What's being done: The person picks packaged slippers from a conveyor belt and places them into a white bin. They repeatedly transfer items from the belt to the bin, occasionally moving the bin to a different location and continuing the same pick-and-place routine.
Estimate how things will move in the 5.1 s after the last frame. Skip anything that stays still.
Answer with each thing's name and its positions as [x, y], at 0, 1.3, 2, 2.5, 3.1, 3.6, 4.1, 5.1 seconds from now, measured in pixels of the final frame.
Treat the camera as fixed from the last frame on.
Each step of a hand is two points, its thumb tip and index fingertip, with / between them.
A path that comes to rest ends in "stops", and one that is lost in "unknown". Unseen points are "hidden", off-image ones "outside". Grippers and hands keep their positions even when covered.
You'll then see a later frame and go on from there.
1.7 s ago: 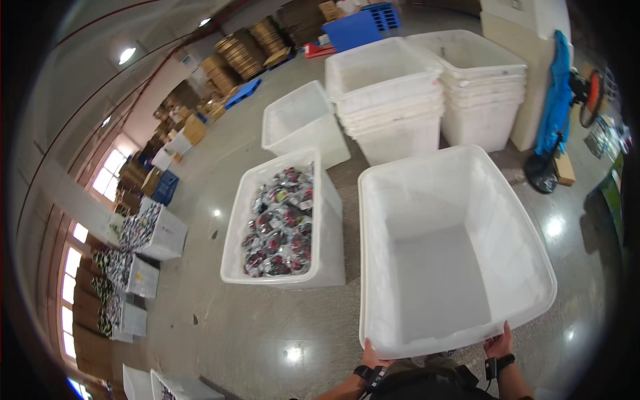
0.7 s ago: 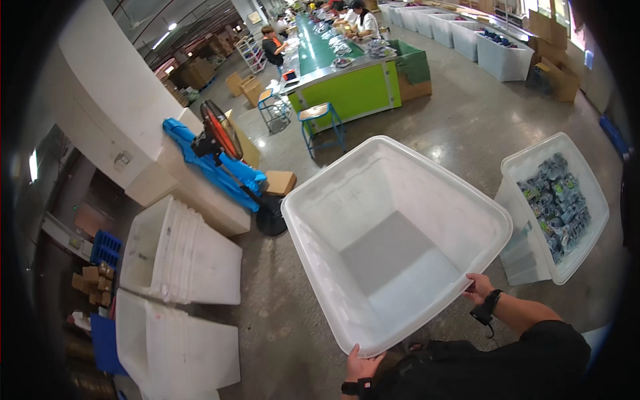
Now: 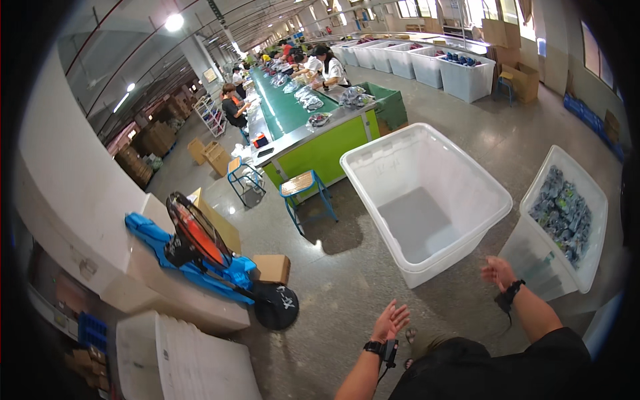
large white plastic bin: [424, 203] [407, 173] [421, 174] stops
bagged black and red slippers: [319, 120] [319, 120] [319, 120] [319, 122] [320, 125] [333, 125] [354, 131] [402, 140]
left hand: [391, 309]/[393, 303] [287, 205]/[288, 207] [302, 150]/[302, 153] [313, 130]/[312, 132] [315, 129]/[314, 129] [324, 122]/[326, 126] [350, 123]/[353, 128] [316, 130]/[317, 135]
right hand: [492, 262]/[489, 259] [380, 213]/[382, 217] [378, 152]/[382, 156] [361, 149]/[365, 154] [353, 146]/[359, 149] [350, 118]/[355, 120] [346, 119]/[351, 111] [381, 144]/[390, 144]

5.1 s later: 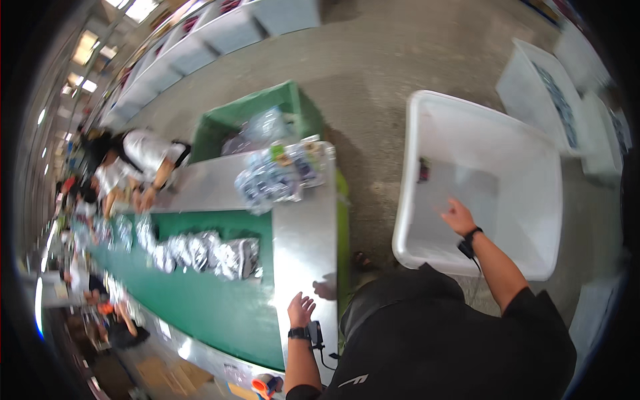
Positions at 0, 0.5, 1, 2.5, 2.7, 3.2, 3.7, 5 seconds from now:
bagged black and red slippers: [236, 258] [239, 256] [252, 263] [335, 257] [341, 257] [358, 255] [368, 250] [463, 231]
left hand: [299, 295]/[300, 293] [237, 266]/[226, 266] [258, 274]/[243, 277] [312, 284]/[325, 271] [321, 290]/[335, 270] [324, 270]/[345, 255] [348, 247]/[371, 238] [312, 277]/[313, 274]
right hand: [444, 217]/[450, 202] [463, 258]/[466, 252] [449, 259]/[451, 250] [372, 269]/[368, 244] [389, 269]/[382, 238] [410, 244]/[398, 229] [419, 229]/[406, 228] [494, 221]/[493, 219]

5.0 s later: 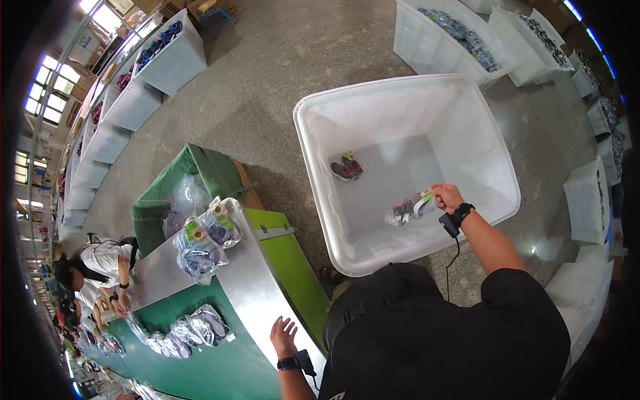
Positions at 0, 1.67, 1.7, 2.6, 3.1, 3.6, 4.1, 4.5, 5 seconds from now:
bagged black and red slippers: [412, 208] [366, 158] stops
bagged black and red slippers: [208, 325] [234, 306] [235, 305] [265, 303] [263, 297] [288, 281] [335, 260] [381, 217] [396, 153]
left hand: [280, 321]/[282, 317] [217, 327]/[215, 331] [219, 326]/[217, 330] [255, 341]/[244, 343] [248, 331]/[241, 332] [262, 314]/[256, 302] [308, 287]/[310, 276] [293, 309]/[291, 303] [289, 327]/[290, 323]
right hand: [433, 190]/[432, 188] [409, 242]/[409, 238] [409, 244]/[409, 239] [387, 230]/[386, 228] [369, 246]/[368, 245] [287, 318]/[260, 307] [346, 280]/[338, 258] [395, 227]/[395, 206] [411, 180]/[419, 163]

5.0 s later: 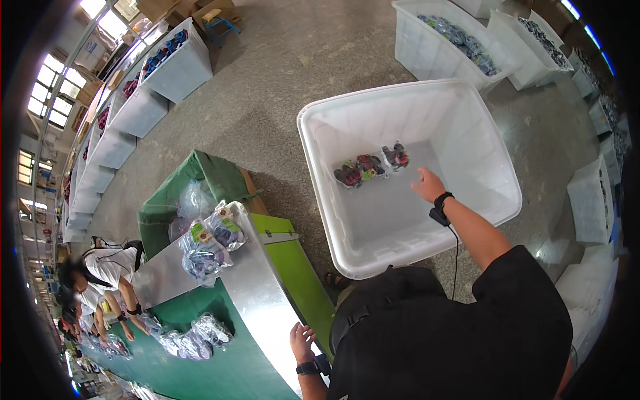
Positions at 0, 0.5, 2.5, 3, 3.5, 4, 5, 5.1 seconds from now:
bagged black and red slippers: [212, 330] [212, 330] [267, 308] [294, 287] [324, 274] [383, 223] [361, 197] [361, 197]
left hand: [299, 327]/[299, 323] [287, 329]/[286, 326] [264, 330]/[249, 336] [269, 318]/[264, 312] [300, 295]/[304, 287] [293, 318]/[293, 314] [266, 334]/[262, 333] [251, 335]/[244, 336]
right hand: [413, 187]/[420, 171] [421, 234]/[424, 225] [388, 247]/[389, 241] [317, 284]/[311, 269] [325, 299]/[310, 285] [389, 232]/[388, 216] [409, 240]/[410, 233] [412, 240]/[414, 233]

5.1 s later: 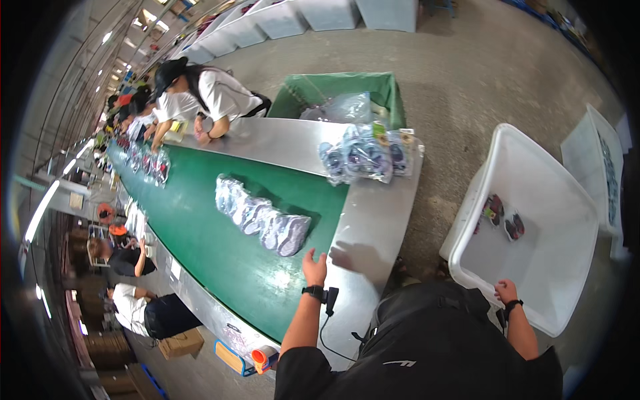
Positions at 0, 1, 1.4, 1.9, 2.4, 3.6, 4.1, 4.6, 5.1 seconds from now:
bagged blue and purple slippers: [286, 233] [309, 238] [335, 263] [356, 249] [439, 260] hidden hidden hidden hidden
bagged blue and purple slippers: [255, 215] [255, 215] [255, 215] [255, 215] [255, 215] [255, 215] [255, 215] [255, 215] [289, 226]
left hand: [323, 254]/[313, 250] [315, 258]/[301, 253] [323, 280]/[312, 270] [341, 259]/[335, 247] [410, 258]/[415, 244] [428, 275]/[420, 267] [408, 280]/[401, 273] [346, 248]/[336, 242] [287, 229]/[268, 220]
right hand: [496, 286]/[499, 283] [487, 288]/[490, 282] [475, 281]/[478, 274] [471, 272]/[474, 266] [464, 250]/[453, 250] [587, 229]/[585, 231] [547, 278]/[546, 280] [525, 281]/[524, 283] [521, 273]/[523, 269]

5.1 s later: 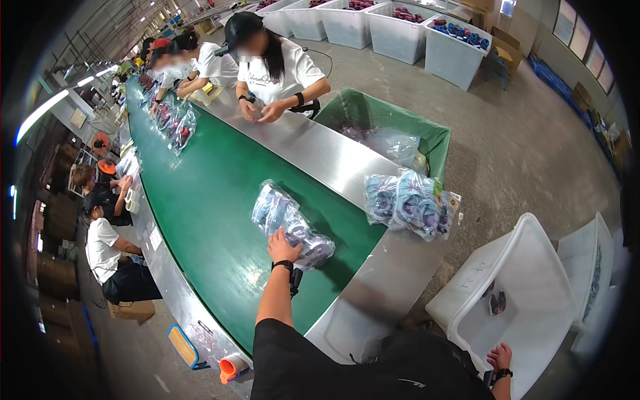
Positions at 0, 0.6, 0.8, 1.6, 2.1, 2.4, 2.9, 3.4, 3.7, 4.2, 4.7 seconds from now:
bagged blue and purple slippers: [304, 244] [330, 272] [354, 296] [421, 283] [491, 342] [510, 348] [589, 320] hidden hidden hidden hidden
left hand: [301, 246]/[283, 229] [329, 290]/[314, 282] [332, 317]/[320, 304] [398, 285]/[393, 276] [460, 332]/[466, 307] [479, 327]/[479, 317] [440, 327]/[434, 320] [434, 330]/[427, 323] [430, 330]/[424, 324] [408, 329]/[403, 323] [360, 298]/[352, 293]
right hand: [500, 346]/[502, 343] [494, 337]/[497, 330] [492, 332]/[494, 327] [483, 350]/[484, 346] [491, 326]/[482, 320] [507, 332]/[501, 332] [587, 326]/[583, 326] [569, 329]/[566, 330] [543, 342]/[539, 344] [513, 348]/[510, 348] [494, 352]/[489, 354]

